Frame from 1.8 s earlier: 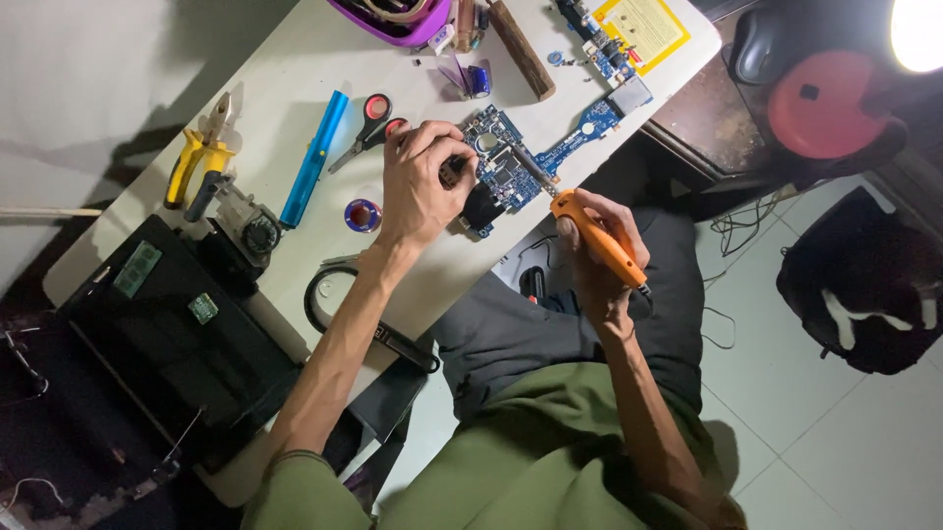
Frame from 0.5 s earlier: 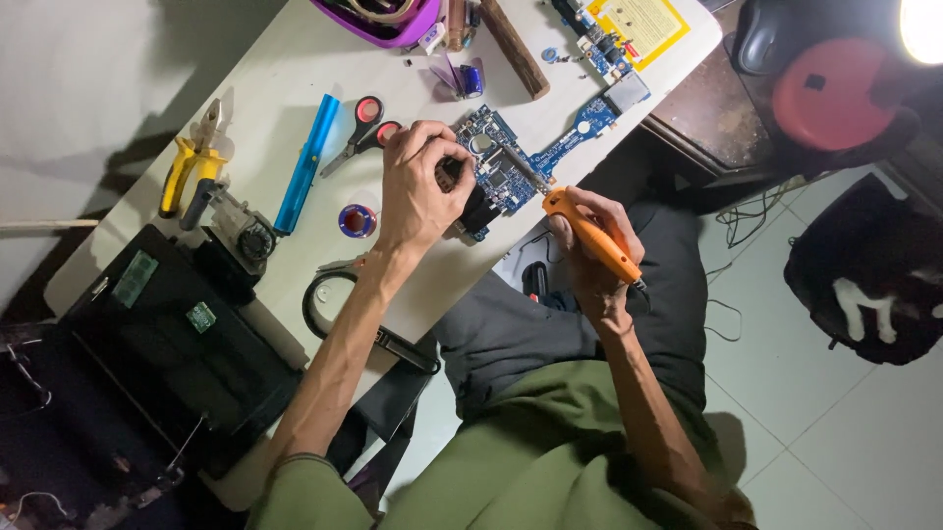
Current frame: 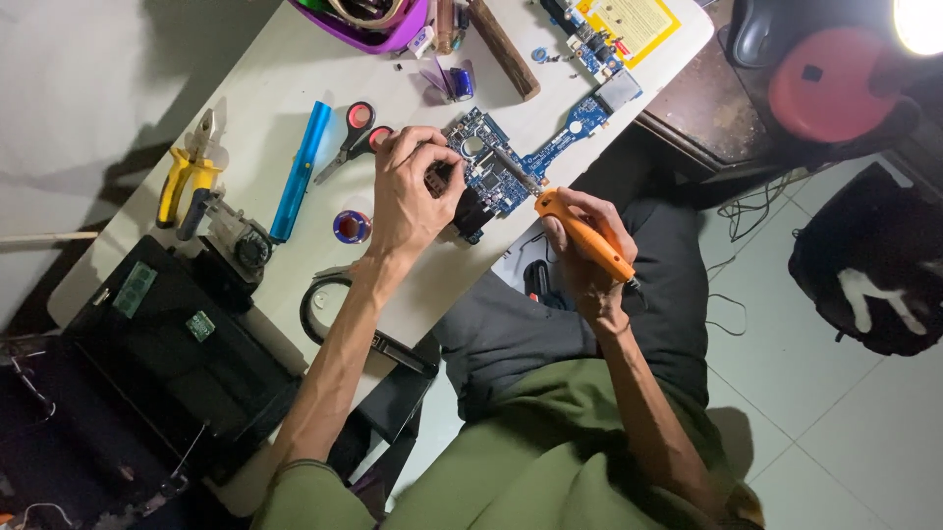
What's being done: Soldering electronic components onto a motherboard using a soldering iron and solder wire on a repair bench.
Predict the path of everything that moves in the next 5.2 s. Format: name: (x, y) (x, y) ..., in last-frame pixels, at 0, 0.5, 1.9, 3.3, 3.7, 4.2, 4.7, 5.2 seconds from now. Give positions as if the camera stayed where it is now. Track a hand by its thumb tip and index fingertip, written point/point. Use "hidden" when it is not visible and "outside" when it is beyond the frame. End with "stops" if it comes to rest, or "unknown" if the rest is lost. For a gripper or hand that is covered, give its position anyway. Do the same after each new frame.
orange soldering iron: (572, 225) (567, 227) (564, 226) (592, 230) (651, 236) (606, 202) (572, 205) (569, 206)
left hand: (459, 166)/(450, 165) (457, 166)/(451, 164) (463, 163)/(454, 161) (484, 171)/(479, 165) (544, 163)/(538, 162) (489, 158)/(481, 152) (454, 165)/(446, 162) (453, 164)/(448, 157)
right hand: (547, 224)/(573, 190) (542, 225)/(564, 192) (541, 224)/(561, 188) (563, 220)/(591, 194) (636, 217)/(669, 195) (584, 191)/(612, 158) (550, 200)/(572, 167) (549, 205)/(570, 170)

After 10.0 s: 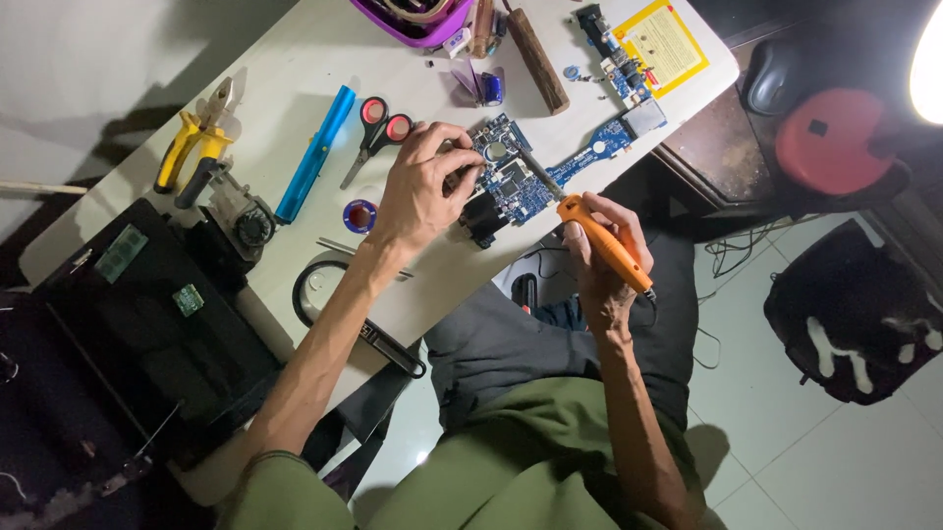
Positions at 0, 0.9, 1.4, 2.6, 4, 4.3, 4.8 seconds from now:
orange soldering iron: (592, 230) (588, 228) (588, 230) (601, 207) (595, 201) stops
right hand: (572, 224)/(595, 193) (566, 225)/(591, 191) (567, 224)/(589, 193) (590, 202)/(594, 181) (584, 198)/(586, 182) stops

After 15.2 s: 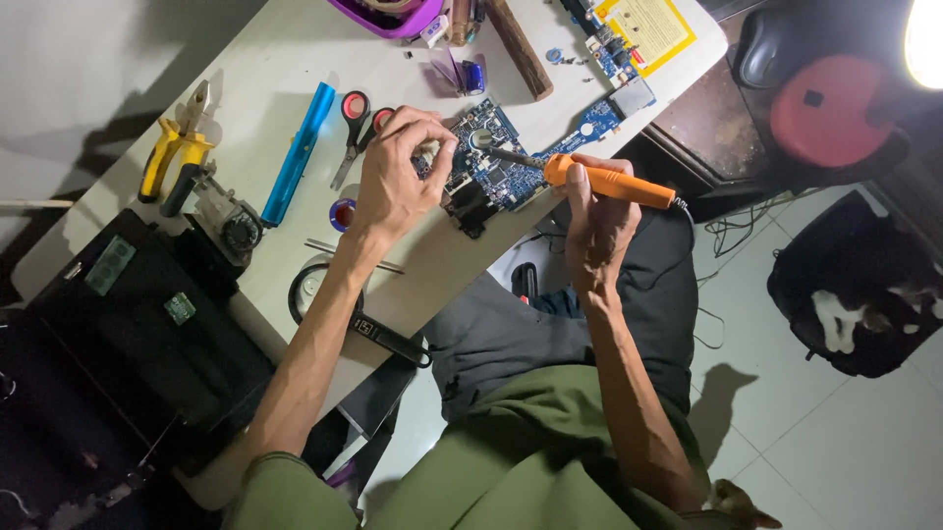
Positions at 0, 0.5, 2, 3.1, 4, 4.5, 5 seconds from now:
left hand: (451, 143)/(451, 147) (453, 145)/(452, 146) (466, 157)/(459, 153) (457, 150)/(450, 148) (463, 154)/(456, 151) (448, 147)/(451, 146) (452, 149)/(453, 148)

